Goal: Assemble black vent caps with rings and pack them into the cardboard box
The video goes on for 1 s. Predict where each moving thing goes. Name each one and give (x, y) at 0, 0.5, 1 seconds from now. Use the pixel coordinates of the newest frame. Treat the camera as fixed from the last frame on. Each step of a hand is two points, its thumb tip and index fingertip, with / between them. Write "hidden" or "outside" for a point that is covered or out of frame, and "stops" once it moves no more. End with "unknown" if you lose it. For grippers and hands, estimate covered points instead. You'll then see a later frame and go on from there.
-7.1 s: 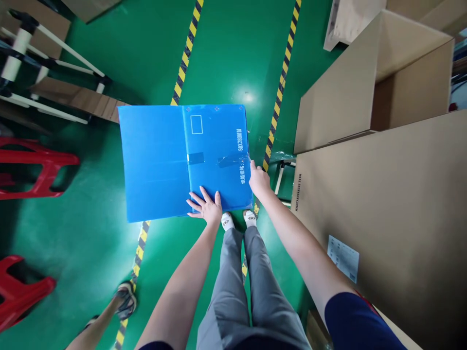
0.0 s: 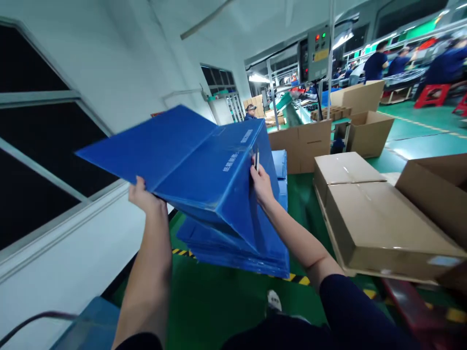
blue corrugated plastic box: (204, 175) (207, 186) (201, 200)
small black-handled knife: (257, 162) (222, 172) (196, 168)
left hand: (144, 179)/(143, 184) (172, 175)/(169, 168) (158, 185)/(161, 182)
right hand: (251, 169)/(252, 161) (219, 172)/(222, 168) (196, 170)/(195, 164)

